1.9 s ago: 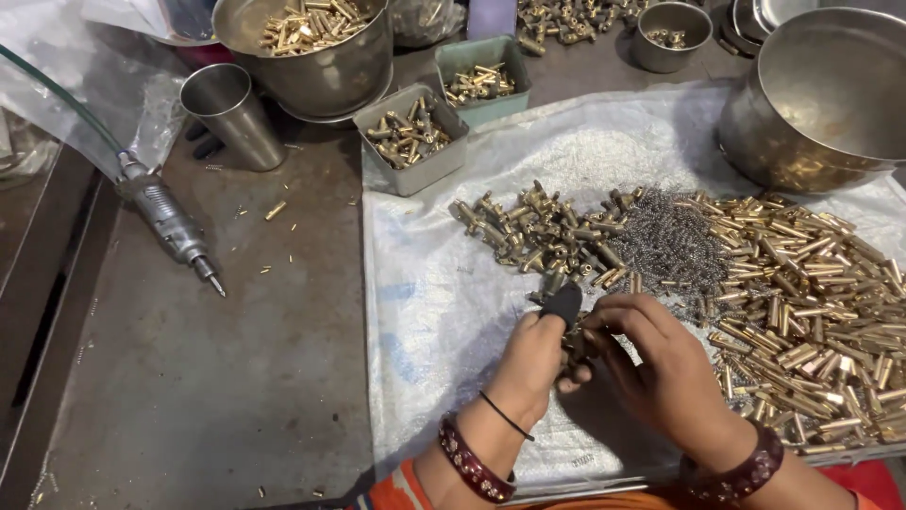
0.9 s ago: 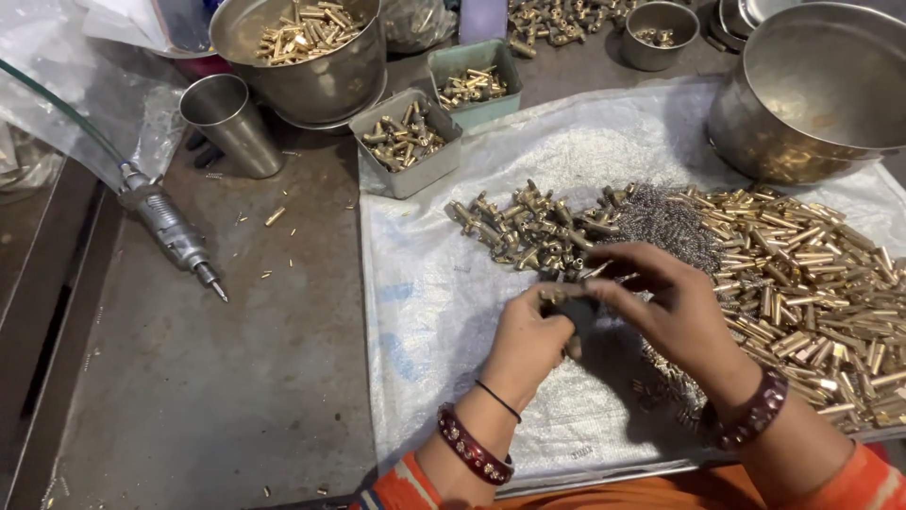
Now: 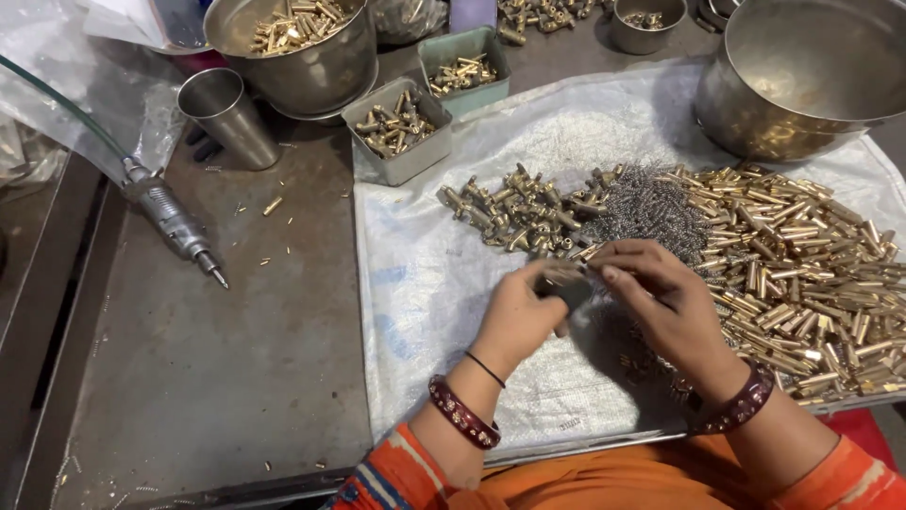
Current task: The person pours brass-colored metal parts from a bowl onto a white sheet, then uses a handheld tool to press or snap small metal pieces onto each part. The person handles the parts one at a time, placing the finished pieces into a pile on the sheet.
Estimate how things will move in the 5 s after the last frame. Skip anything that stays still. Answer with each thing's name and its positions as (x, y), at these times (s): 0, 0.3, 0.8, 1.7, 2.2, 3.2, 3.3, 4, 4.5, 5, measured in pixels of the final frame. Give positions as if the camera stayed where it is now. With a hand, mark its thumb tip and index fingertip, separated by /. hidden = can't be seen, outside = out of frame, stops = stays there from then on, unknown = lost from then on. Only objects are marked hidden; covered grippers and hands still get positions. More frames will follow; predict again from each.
bunch of assembled brass fittings: hidden hidden hidden hidden (582, 336) (567, 336) (569, 336) (520, 293) (529, 296) (489, 278)
flanged brass fitting: (562, 275) (532, 260) (613, 334) (607, 329) hidden hidden hidden hidden hidden hidden
flanged brass fitting: hidden hidden (538, 264) (538, 264) (538, 264) (538, 264) (538, 264) (525, 250) (517, 241) (467, 230)
left hand: (573, 303)/(581, 276) (541, 282)/(558, 255) (606, 349)/(631, 337) (603, 357)/(625, 331) (595, 312)/(613, 327) (565, 288)/(584, 311) (565, 295)/(584, 313) (510, 248)/(531, 264) (529, 259)/(535, 239) (480, 244)/(486, 224)
right hand: (608, 284)/(597, 275) (599, 427)/(592, 420) (707, 299)/(709, 282) (641, 316)/(626, 313) (667, 312)/(658, 294) (600, 320)/(591, 303) (599, 323)/(592, 304) (557, 277)/(535, 249) (575, 245)/(560, 222) (535, 292)/(528, 274)

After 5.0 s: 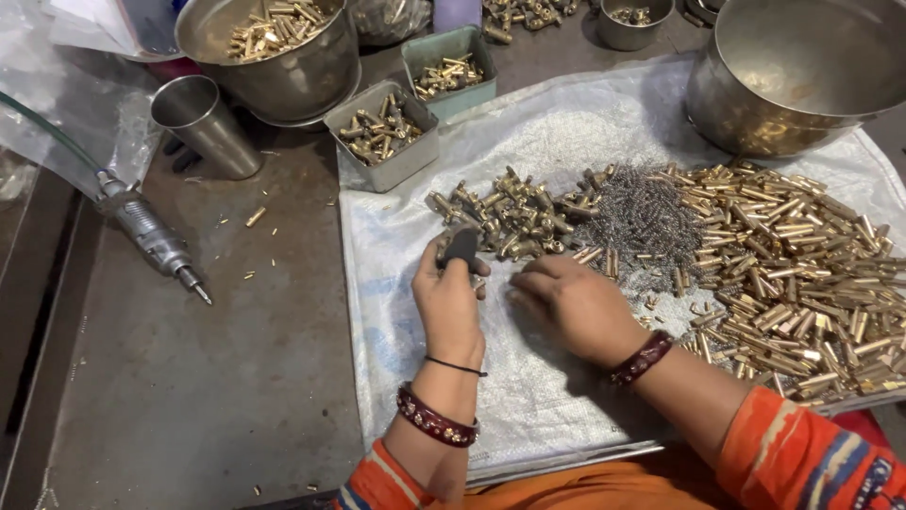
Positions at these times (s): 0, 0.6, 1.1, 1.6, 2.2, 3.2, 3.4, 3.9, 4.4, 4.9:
bunch of assembled brass fittings: (477, 286) hidden hidden hidden hidden (547, 346) (550, 347) (554, 338) (549, 349) (547, 335)
flanged brass fitting: (453, 238) (546, 299) (556, 313) (597, 348) (588, 326) hidden hidden hidden hidden hidden
left hand: (467, 252)/(472, 231) (561, 308)/(557, 278) (579, 324)/(571, 304) (591, 370)/(618, 355) (591, 351)/(611, 336) (565, 317)/(592, 312) (560, 309)/(586, 317) (566, 292)/(585, 319) (554, 303)/(575, 314) (552, 293)/(572, 294)
right hand: (524, 298)/(517, 280) (585, 303)/(563, 281) (601, 317)/(576, 296) (601, 259)/(579, 246) (610, 275)/(600, 253) (683, 292)/(677, 274) (672, 318)/(657, 294) (637, 294)/(639, 277) (587, 331)/(583, 313) (594, 264)/(600, 248)

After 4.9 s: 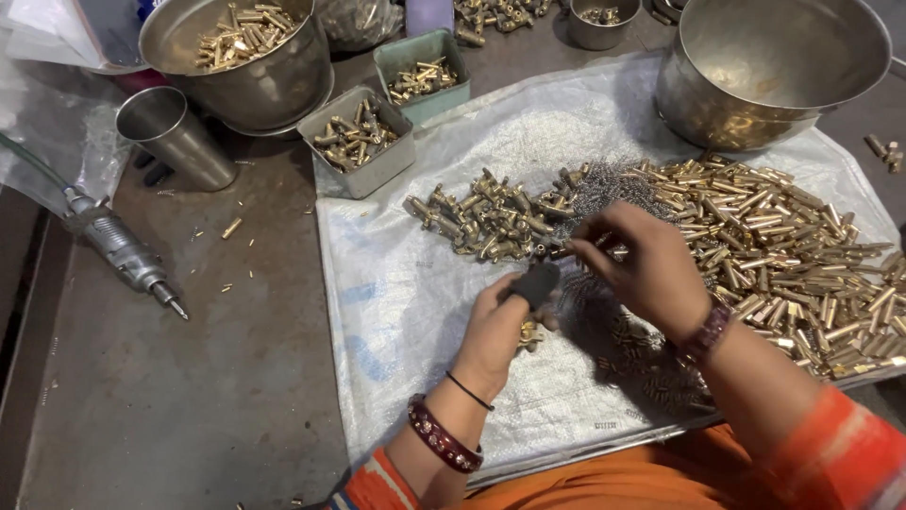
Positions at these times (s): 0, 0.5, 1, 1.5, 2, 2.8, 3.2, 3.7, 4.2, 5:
flanged brass fitting: (555, 254) (530, 258) (516, 279) (549, 297) (552, 309) (556, 307) (556, 303) (562, 315) (568, 318) hidden
left hand: (532, 291)/(553, 292) (506, 268)/(537, 273) (525, 293)/(531, 272) (561, 313)/(562, 293) (563, 327)/(569, 303) (573, 315)/(571, 301) (560, 326)/(566, 297) (570, 334)/(579, 311) (573, 340)/(592, 321) (530, 270)/(558, 309)
right hand: (571, 261)/(577, 245) (560, 253)/(554, 232) (560, 275)/(562, 262) (594, 301)/(585, 283) (573, 306)/(571, 295) (566, 258)/(558, 239) (590, 285)/(583, 270) (586, 299)/(576, 286) (593, 308)/(581, 289) (638, 306)/(627, 294)

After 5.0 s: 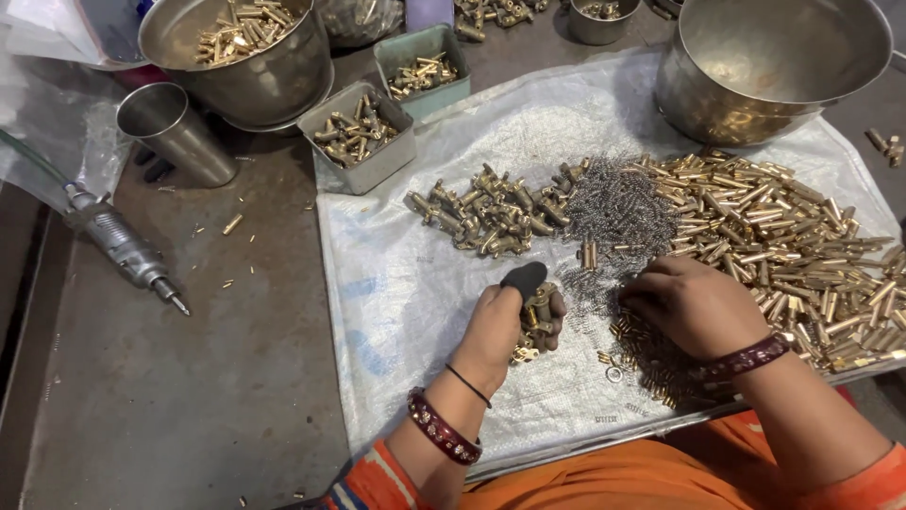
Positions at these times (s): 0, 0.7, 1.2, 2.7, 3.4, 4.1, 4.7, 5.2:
bunch of assembled brass fittings: (534, 326) (538, 346) (540, 350) (181, 380) stops
flanged brass fitting: hidden hidden hidden hidden (382, 365) (633, 333) (617, 337) (562, 297)
left hand: (531, 269)/(559, 308) (534, 291)/(561, 296) (542, 305)/(560, 318) (394, 248)/(400, 232) (388, 377)/(384, 333) (625, 368)/(626, 332) (628, 360)/(625, 327) (578, 314)/(573, 277)
right hand: (638, 306)/(627, 294) (575, 322)/(569, 303) (574, 329)/(579, 313) (611, 316)/(611, 299) (512, 334)/(497, 318) (685, 331)/(676, 308) (650, 342)/(646, 330) (649, 275)/(670, 263)

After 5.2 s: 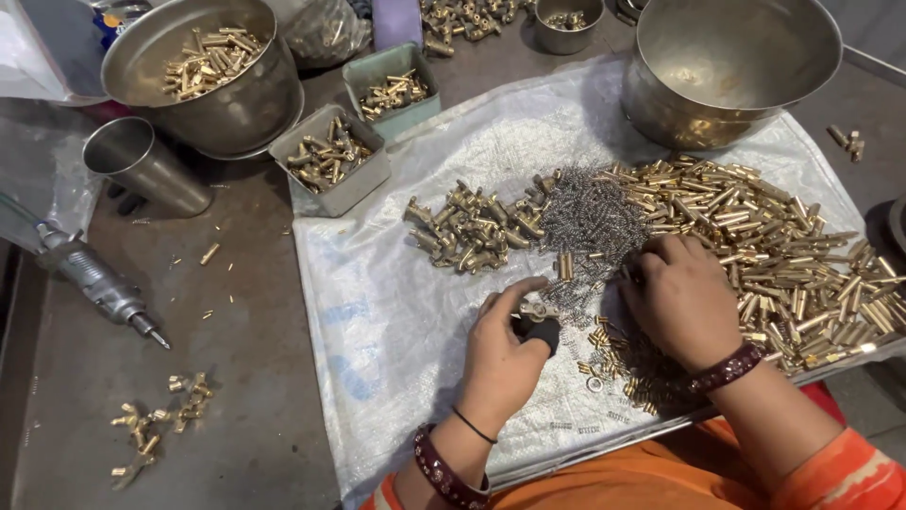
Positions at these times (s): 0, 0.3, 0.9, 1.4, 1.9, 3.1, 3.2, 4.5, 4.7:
flanged brass fitting: (535, 310) (550, 320) (567, 337) (572, 345) (531, 322) (537, 350) (538, 350) hidden hidden
flanged brass fitting: hidden hidden hidden hidden hidden hidden hidden (509, 277) (484, 271)
left hand: (552, 327)/(545, 290) (549, 352)/(565, 315) (563, 366)/(575, 326) (561, 339)/(578, 343) (525, 303)/(547, 331) (524, 316)/(541, 334) (527, 317)/(544, 337) (492, 295)/(503, 277) (476, 278)/(489, 264)
right hand: (621, 281)/(641, 268) (637, 290)/(645, 269) (603, 314)/(586, 298) (595, 339)/(578, 298) (604, 325)/(596, 306) (554, 355)/(543, 331) (555, 354)/(547, 331) (523, 277)/(520, 247) (530, 294)/(518, 275)

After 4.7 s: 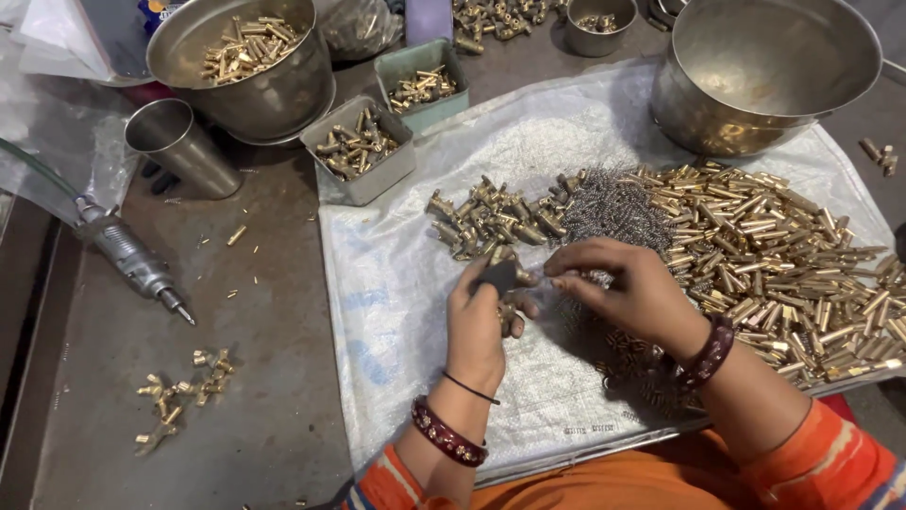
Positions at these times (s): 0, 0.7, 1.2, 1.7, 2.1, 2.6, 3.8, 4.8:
flanged brass fitting: (512, 266) (536, 296) (550, 297) (523, 276) (550, 304) (578, 339) (579, 318) (544, 323)
left hand: (504, 272)/(517, 259) (541, 324)/(528, 279) (553, 327)/(560, 282) (525, 299)/(535, 274) (552, 322)/(563, 307) (579, 362)/(588, 360) (579, 344)/(591, 334) (547, 297)/(568, 328)
right hand: (558, 291)/(547, 272) (578, 302)/(573, 283) (575, 292)/(572, 274) (577, 262)/(590, 248) (581, 269)/(583, 247) (581, 272)/(584, 253) (594, 318)/(596, 310) (630, 298)/(614, 280)

